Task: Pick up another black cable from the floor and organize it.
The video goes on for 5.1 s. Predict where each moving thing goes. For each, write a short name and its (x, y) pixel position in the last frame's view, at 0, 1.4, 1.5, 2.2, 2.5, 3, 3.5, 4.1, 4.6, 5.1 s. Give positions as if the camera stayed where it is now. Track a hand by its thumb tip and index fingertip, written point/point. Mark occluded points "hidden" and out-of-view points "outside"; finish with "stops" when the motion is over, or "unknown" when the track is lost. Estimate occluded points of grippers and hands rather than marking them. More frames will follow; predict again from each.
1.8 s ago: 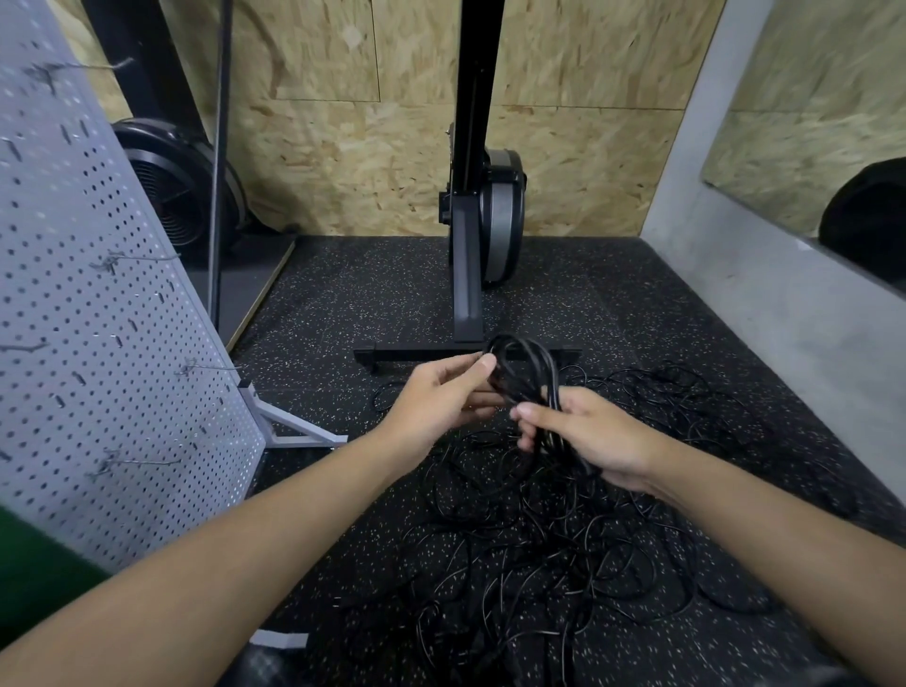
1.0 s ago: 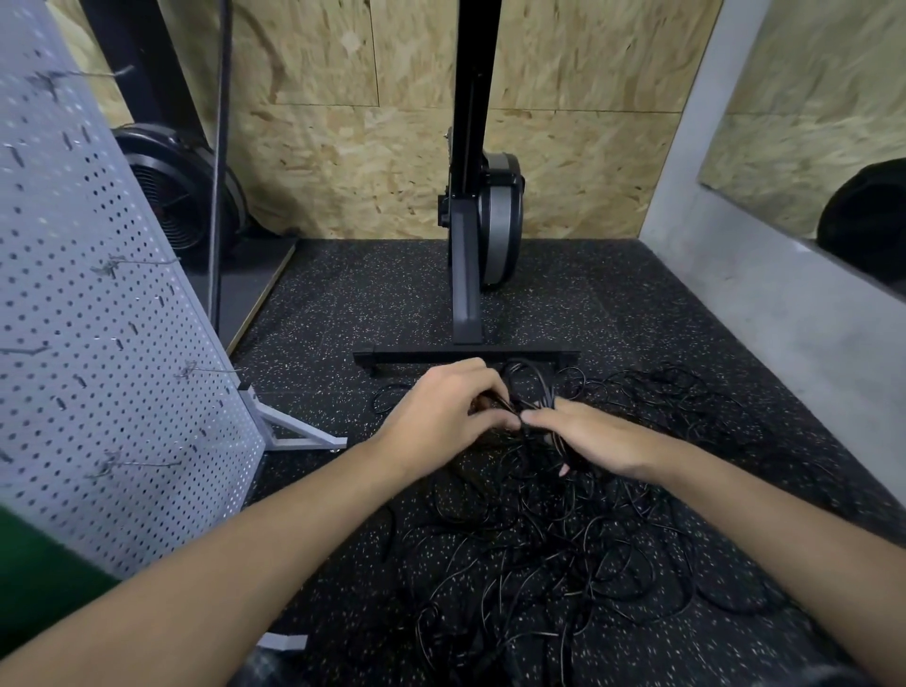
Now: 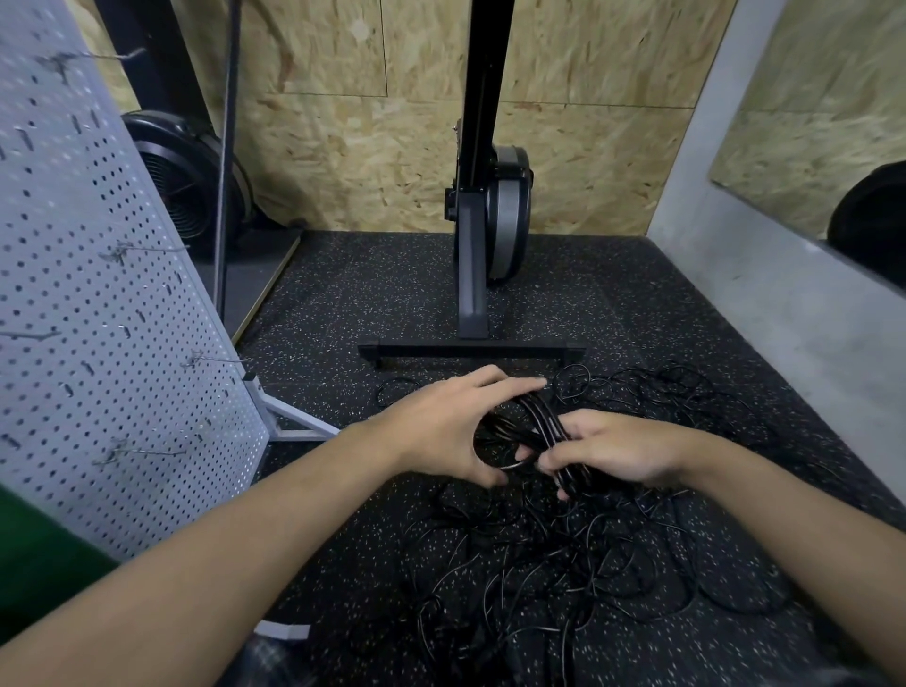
black power cable: (538, 429) (518, 407) (521, 396) (524, 391) (555, 367) (570, 377) (557, 421) (505, 466) (514, 369) (567, 352)
left hand: (510, 482)/(545, 375) (491, 433)/(495, 390) (493, 411)/(492, 393) (505, 359)/(500, 378) (536, 406)/(548, 429) (537, 438)/(529, 440) (550, 430)/(521, 393) (513, 426)/(505, 420) (490, 379)/(488, 409) (559, 415)/(541, 434)
right hand: (538, 461)/(527, 466) (532, 424)/(550, 439) (535, 413)/(546, 430) (514, 410)/(514, 421) (539, 370)/(537, 394) (554, 390)/(556, 396) (542, 410)/(545, 431) (520, 497)/(521, 492) (525, 409)/(514, 402) (561, 365)/(566, 350)

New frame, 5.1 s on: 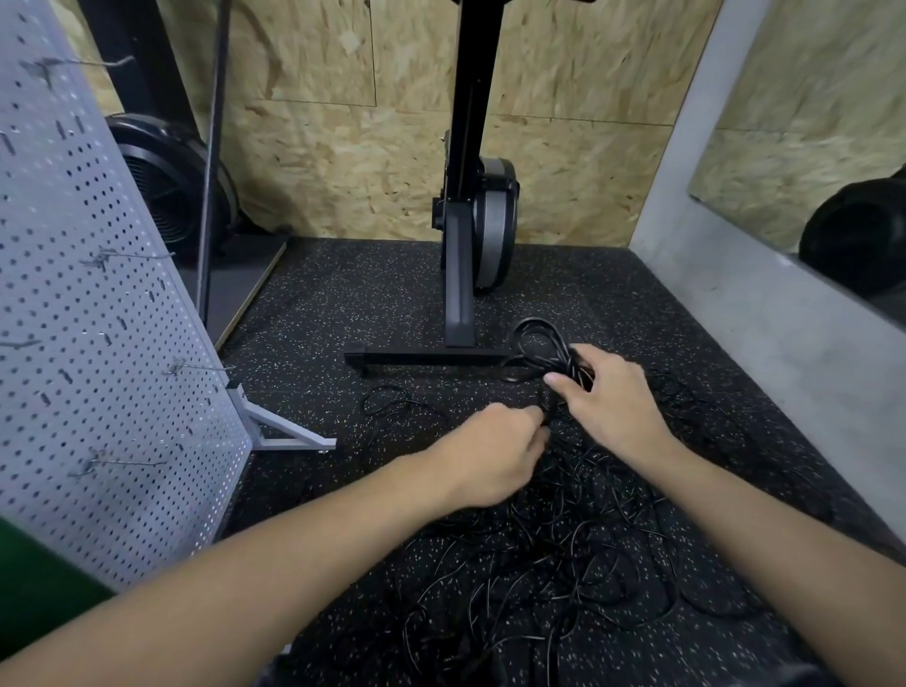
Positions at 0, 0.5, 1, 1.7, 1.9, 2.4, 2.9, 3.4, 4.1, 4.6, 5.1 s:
black power cable: (552, 363) (505, 452) (474, 431) (533, 369) (530, 374) (513, 389) (512, 384) (503, 399) (531, 378) (527, 375) (509, 385)
left hand: (544, 424)/(527, 443) (509, 406)/(504, 410) (463, 417)/(476, 422) (493, 385)/(510, 389) (490, 373)/(505, 385) (489, 383)/(472, 397) (494, 377)/(484, 383) (489, 375)/(453, 370) (516, 404)/(504, 375) (509, 357)/(488, 341) (502, 384)/(500, 376)
right hand: (546, 375)/(551, 360) (515, 476)/(505, 454) (499, 457)/(473, 391) (532, 393)/(542, 355) (523, 397)/(535, 355) (508, 415)/(505, 370) (512, 406)/(511, 365) (511, 420)/(505, 377) (533, 374)/(530, 386) (531, 377)/(531, 390) (514, 390)/(502, 382)

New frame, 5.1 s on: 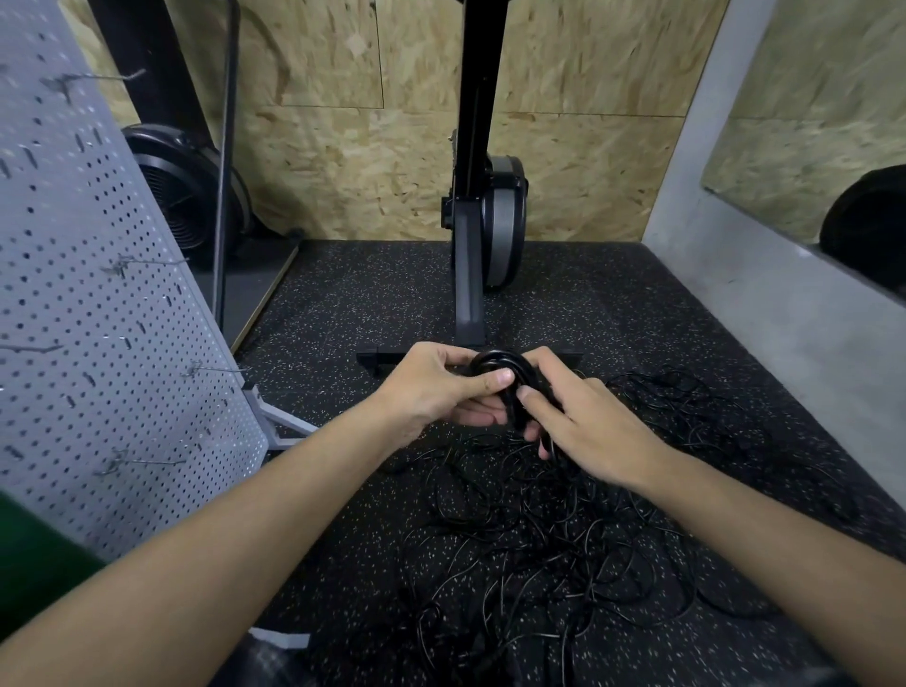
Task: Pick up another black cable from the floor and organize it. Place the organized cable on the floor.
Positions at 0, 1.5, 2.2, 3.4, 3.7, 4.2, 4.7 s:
black power cable: (515, 382) (510, 399) (510, 414) (513, 433) (500, 443) (422, 446) (318, 475)
left hand: (508, 382)/(507, 374) (479, 384)/(493, 375) (510, 440)/(509, 412) (451, 412)/(472, 404) (443, 441)/(463, 416) (393, 449)/(403, 431) (297, 496)/(292, 494)
right hand: (521, 388)/(509, 380) (494, 436)/(506, 392) (516, 438)/(511, 423) (523, 466)/(506, 421) (523, 485)/(503, 424) (449, 471)/(436, 427) (416, 474)/(412, 424)

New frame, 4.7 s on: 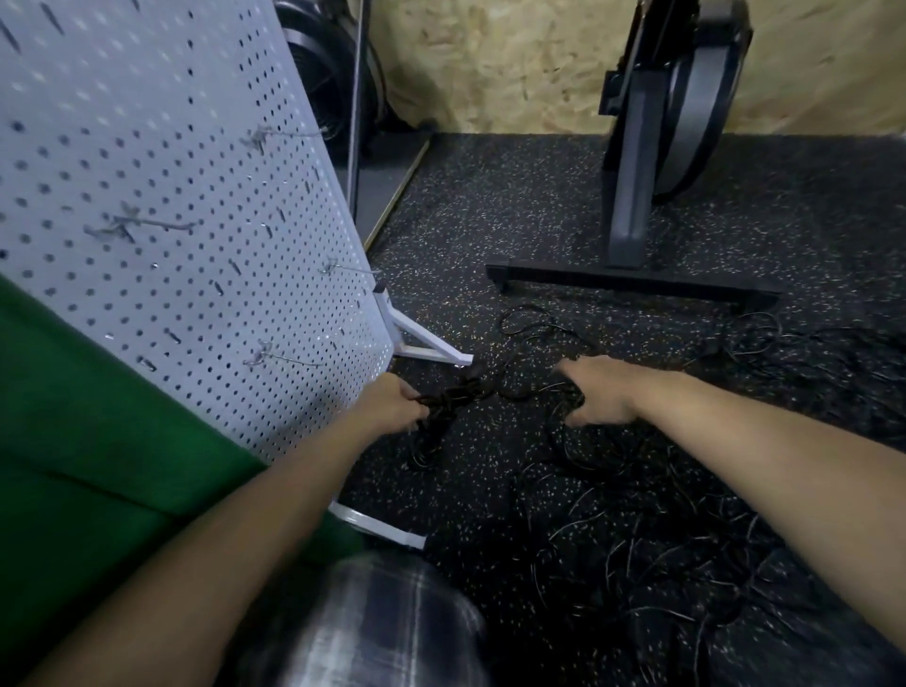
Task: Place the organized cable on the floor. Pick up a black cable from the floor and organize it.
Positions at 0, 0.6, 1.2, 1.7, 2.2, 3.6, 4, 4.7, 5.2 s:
black power cable: (450, 398) (440, 421) (459, 419) stops
black power cable: hidden hidden (572, 567) (620, 477) (788, 413) (833, 389) (858, 361) (801, 330) (815, 346)
left hand: (425, 413)/(420, 409) (442, 466)/(426, 455) (541, 553)/(546, 537) (605, 467)/(610, 462) (750, 377)/(758, 392) (823, 385)/(821, 366) (802, 347)/(798, 337) (750, 313)/(758, 308) (799, 341)/(808, 324)
right hand: (559, 417)/(557, 358) (583, 478)/(579, 440) (614, 562)/(607, 523) (659, 503)/(639, 471) (823, 458)/(813, 393) (841, 405)/(843, 397) (903, 367)/outside (866, 333)/(857, 343) (836, 346)/(844, 358)

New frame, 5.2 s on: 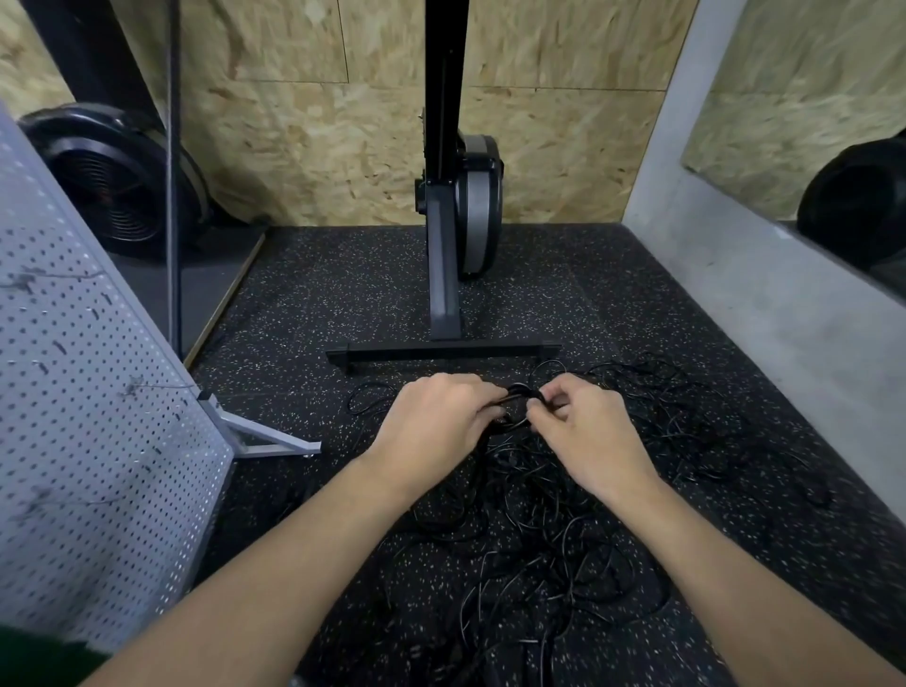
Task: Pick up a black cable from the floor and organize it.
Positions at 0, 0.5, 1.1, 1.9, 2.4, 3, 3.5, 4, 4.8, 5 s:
black power cable: (515, 404) (492, 399) (522, 376) (523, 361) (522, 361) (470, 409) (484, 369) (486, 406) (497, 419) (495, 423)
left hand: (502, 403)/(508, 390) (451, 355)/(453, 354) (504, 391)/(497, 436) (471, 378)/(468, 389) (469, 420)/(461, 433) (437, 346)/(454, 351) (524, 488)/(526, 479) (454, 366)/(468, 374) (494, 388)/(496, 415) (486, 403)/(489, 413)
right hand: (528, 401)/(534, 409) (535, 393)/(537, 395) (574, 362)/(570, 354) (570, 365)/(566, 385) (582, 378)/(601, 359) (488, 448)/(484, 458) (509, 399)/(492, 395) (504, 520)/(498, 480) (506, 436)/(497, 443) (508, 438)/(486, 431)

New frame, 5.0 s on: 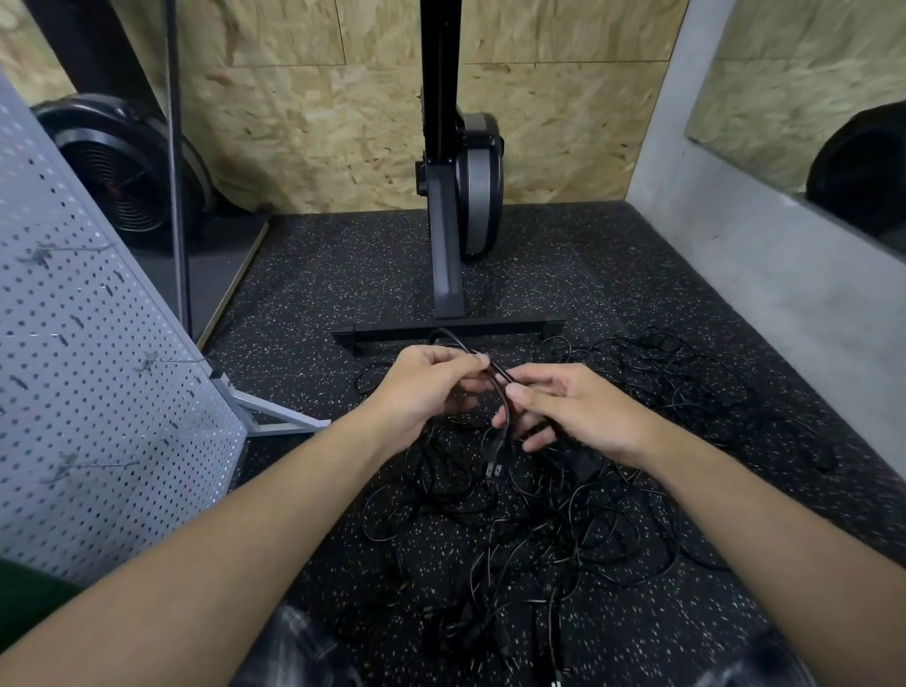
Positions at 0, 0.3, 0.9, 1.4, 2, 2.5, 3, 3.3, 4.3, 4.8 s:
black power cable: (497, 378) (477, 348) (479, 316) (497, 358) (485, 347) (480, 356) (560, 350) (557, 394) (496, 375) (495, 379)
left hand: (487, 360)/(491, 370) (463, 408)/(461, 423) (475, 363)/(470, 380) (478, 334)/(478, 328) (461, 311)/(457, 296) (473, 332)/(466, 327) (518, 438)/(511, 445) (512, 391)/(500, 399) (495, 369)/(482, 344) (485, 384)/(484, 378)
right hand: (509, 391)/(488, 387) (568, 334)/(546, 343) (577, 310)/(550, 307) (516, 362)/(490, 338) (501, 374)/(498, 397) (497, 386)/(495, 410) (555, 331)/(531, 322) (592, 339)/(568, 339) (510, 391)/(519, 410) (509, 388)/(513, 418)

